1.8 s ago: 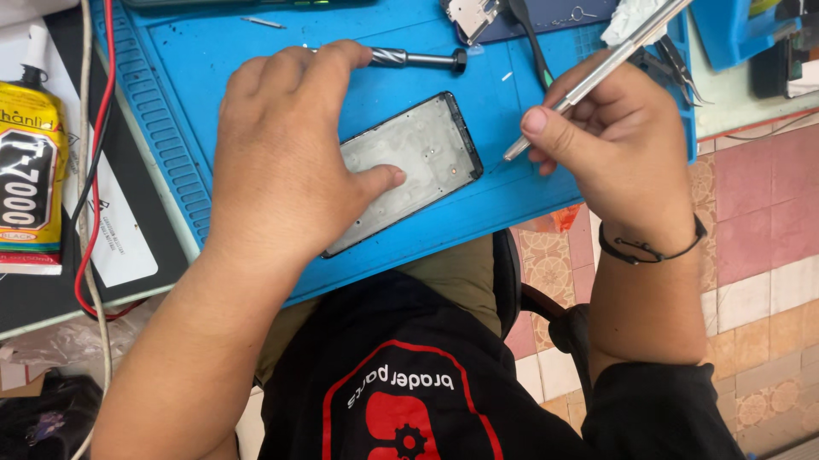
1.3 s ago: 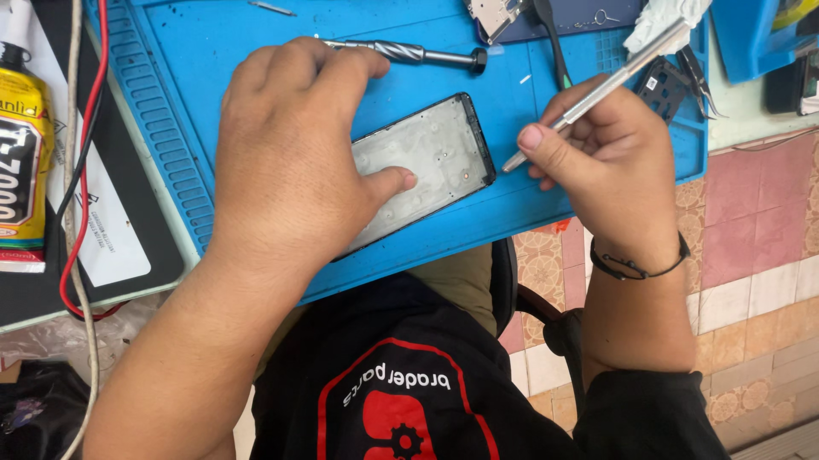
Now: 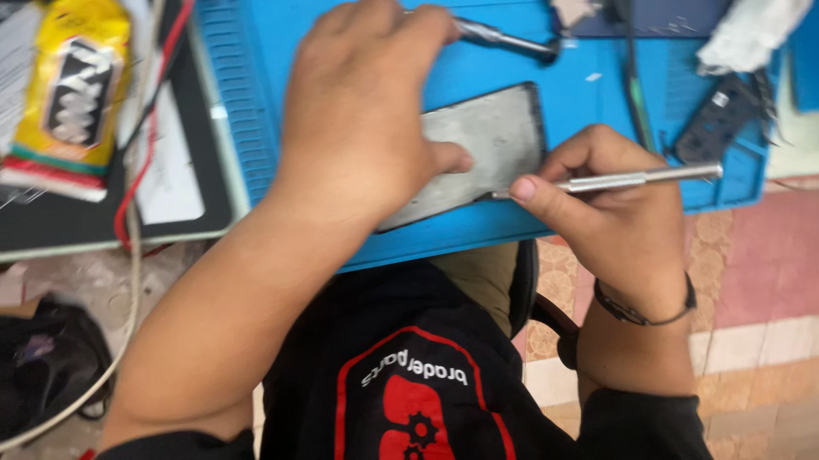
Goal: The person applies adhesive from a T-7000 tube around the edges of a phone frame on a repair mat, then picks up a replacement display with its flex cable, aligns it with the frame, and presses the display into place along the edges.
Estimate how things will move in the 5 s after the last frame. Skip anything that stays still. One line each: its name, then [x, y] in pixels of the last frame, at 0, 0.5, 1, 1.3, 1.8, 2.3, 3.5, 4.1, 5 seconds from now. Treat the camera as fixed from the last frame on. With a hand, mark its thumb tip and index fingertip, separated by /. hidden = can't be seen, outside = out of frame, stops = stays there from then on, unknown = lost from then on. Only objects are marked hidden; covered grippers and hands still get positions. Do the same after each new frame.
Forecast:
silver craft knife: [604, 181] [507, 219] [476, 261] [706, 297] [776, 275] [748, 261] outside [815, 99] [755, 124]
left hand: [462, 161]/[445, 35] [426, 132]/[401, 7] [424, 130]/[391, 6] [422, 159]/[414, 37] [433, 163]/[435, 51] [437, 159]/[436, 52] [440, 139]/[424, 28] [418, 136]/[396, 33] [358, 102]/outside
right hand: [520, 183]/[555, 183] [412, 214]/[442, 212] [379, 249]/[411, 232] [677, 283]/[678, 263] [786, 255]/[784, 256] [756, 245]/[760, 244] outside [806, 115]/outside [743, 160]/[751, 141]

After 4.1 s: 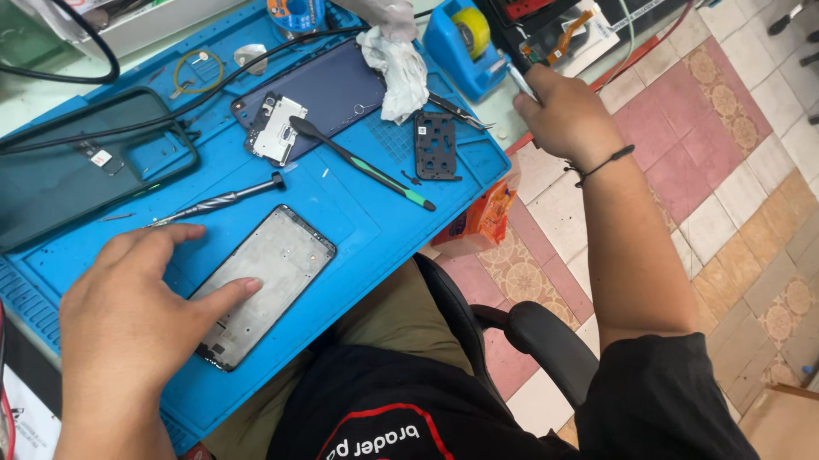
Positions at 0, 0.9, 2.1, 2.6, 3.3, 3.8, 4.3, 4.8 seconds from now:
silver craft knife: [523, 84] [513, 117] stops
red-backed replacement display with flex cable: hidden hidden hidden hidden [25, 304] [217, 459] outside [234, 443]
left hand: [248, 286]/[191, 237] [158, 312]/[67, 294] outside unknown
right hand: [516, 102]/[529, 93] [455, 174]/[455, 159] unknown

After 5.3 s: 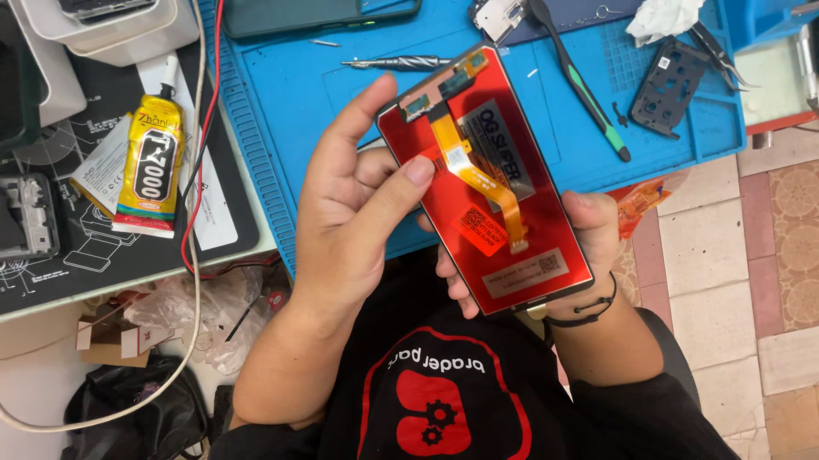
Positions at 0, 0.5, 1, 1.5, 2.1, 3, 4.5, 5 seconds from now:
red-backed replacement display with flex cable: [486, 183] [491, 165] [566, 169] [758, 159] [641, 241] [452, 248] outside outside
left hand: [418, 172]/[390, 86] [429, 221]/[349, 133] [523, 287]/[538, 257] [554, 449]/[573, 443] [431, 281]/[418, 228] [362, 311]/[356, 295] outside outside
right hand: [583, 195]/[453, 165] [587, 196]/[467, 165] [615, 219]/[529, 175] [818, 245]/[688, 167] [734, 224]/[583, 202] [500, 276]/[474, 243] outside outside

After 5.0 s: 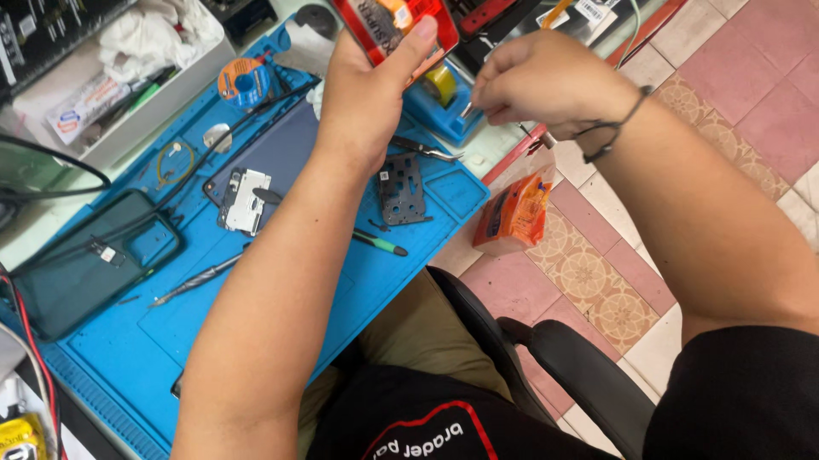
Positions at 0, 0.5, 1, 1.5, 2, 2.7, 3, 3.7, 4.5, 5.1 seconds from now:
red-backed replacement display with flex cable: [399, 23] [399, 40] [372, 27] [223, 153] [239, 264] [213, 313] [227, 360] outside [284, 395] [284, 399]
small piece of clear tape: [468, 107] [479, 112] [490, 101] [406, 160] [390, 161] [367, 163] [390, 181] [264, 377] [268, 377] [265, 366]
left hand: [424, 26]/[418, 2] [417, 38]/[412, 29] [389, 22]/[386, 6] [259, 183]/[277, 162] [266, 370]/[290, 314] [110, 369]/[145, 328] [154, 376]/[169, 353] outside/[244, 417] [255, 386]/[265, 376] [280, 385]/[276, 380]
right hand: [479, 100]/[481, 99] [484, 112]/[481, 109] [501, 108]/[499, 110] [420, 177]/[423, 167] [315, 225]/[388, 47] [324, 261]/[382, 170] [403, 209]/[394, 189] [284, 380]/[298, 362] [285, 372]/[276, 355] [270, 363]/[262, 321]

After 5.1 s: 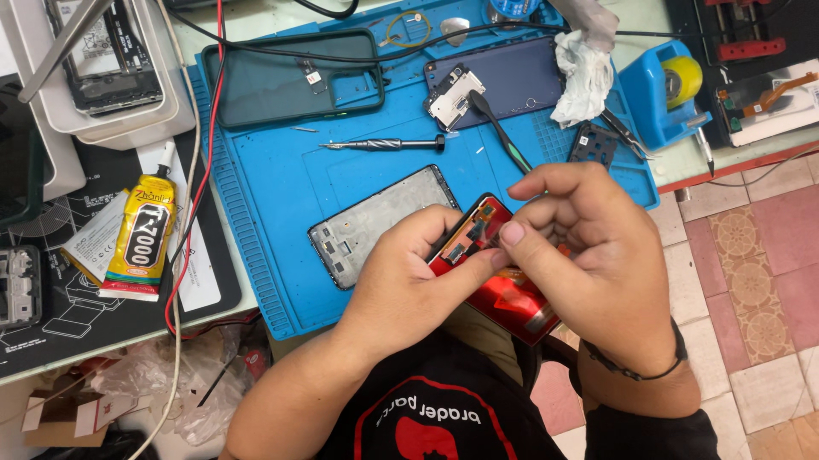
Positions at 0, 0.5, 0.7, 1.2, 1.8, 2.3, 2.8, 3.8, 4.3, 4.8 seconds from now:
red-backed replacement display with flex cable: [499, 272] [494, 265] [489, 263] [482, 321] [475, 288] [469, 271] [458, 262] [445, 263] [428, 264] [415, 258]
small piece of clear tape: [502, 233] [496, 234] [490, 233] [499, 234] [482, 256] [471, 244] hidden hidden hidden hidden
left hand: [500, 258]/[484, 254] [494, 256]/[474, 254] [488, 246]/[473, 208] [476, 300]/[498, 242] [483, 277]/[476, 204] [474, 266]/[465, 190] [474, 256]/[467, 203] [443, 299]/[466, 213] [405, 258]/[445, 195] [386, 268]/[433, 201]
right hand: [512, 232]/[525, 190] [509, 229]/[516, 190] [515, 227]/[523, 185] [504, 245]/[531, 180] [503, 262]/[519, 199] [495, 248]/[513, 200] [468, 242]/[510, 209] [468, 254]/[485, 222] [466, 247]/[487, 176] [445, 247]/[463, 183]

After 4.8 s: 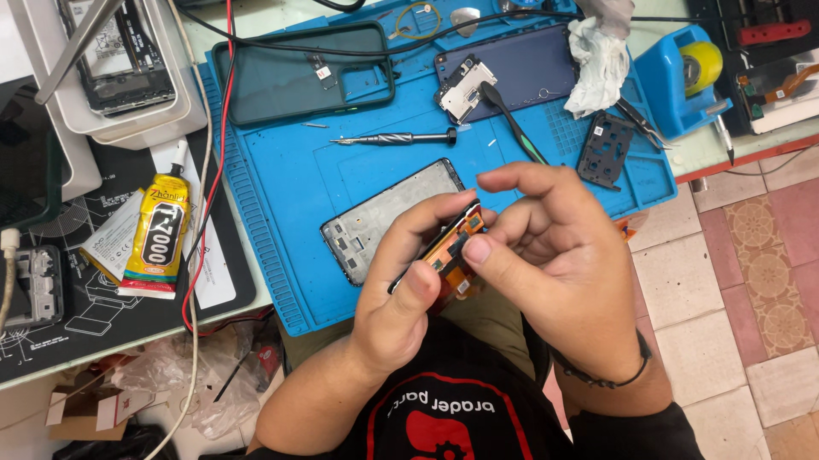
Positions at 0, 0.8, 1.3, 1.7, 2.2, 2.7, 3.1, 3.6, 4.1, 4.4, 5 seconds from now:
left hand: [420, 271]/[461, 201] [448, 262]/[456, 212] [462, 268]/[456, 215] [471, 284]/[455, 230] [477, 293]/[457, 234] [486, 300]/[463, 235] [489, 303]/[468, 235] [493, 304]/[470, 239] [403, 239]/[452, 201] [374, 215]/[448, 196] [343, 206]/[437, 181]
right hand: [474, 248]/[492, 182] [466, 240]/[479, 200] [467, 240]/[482, 199] [461, 243]/[480, 205] [467, 250]/[486, 211] [471, 252]/[490, 213] [474, 255]/[495, 213] [476, 255]/[498, 215] [468, 244]/[487, 205] [485, 247]/[503, 197] [461, 276]/[479, 249]

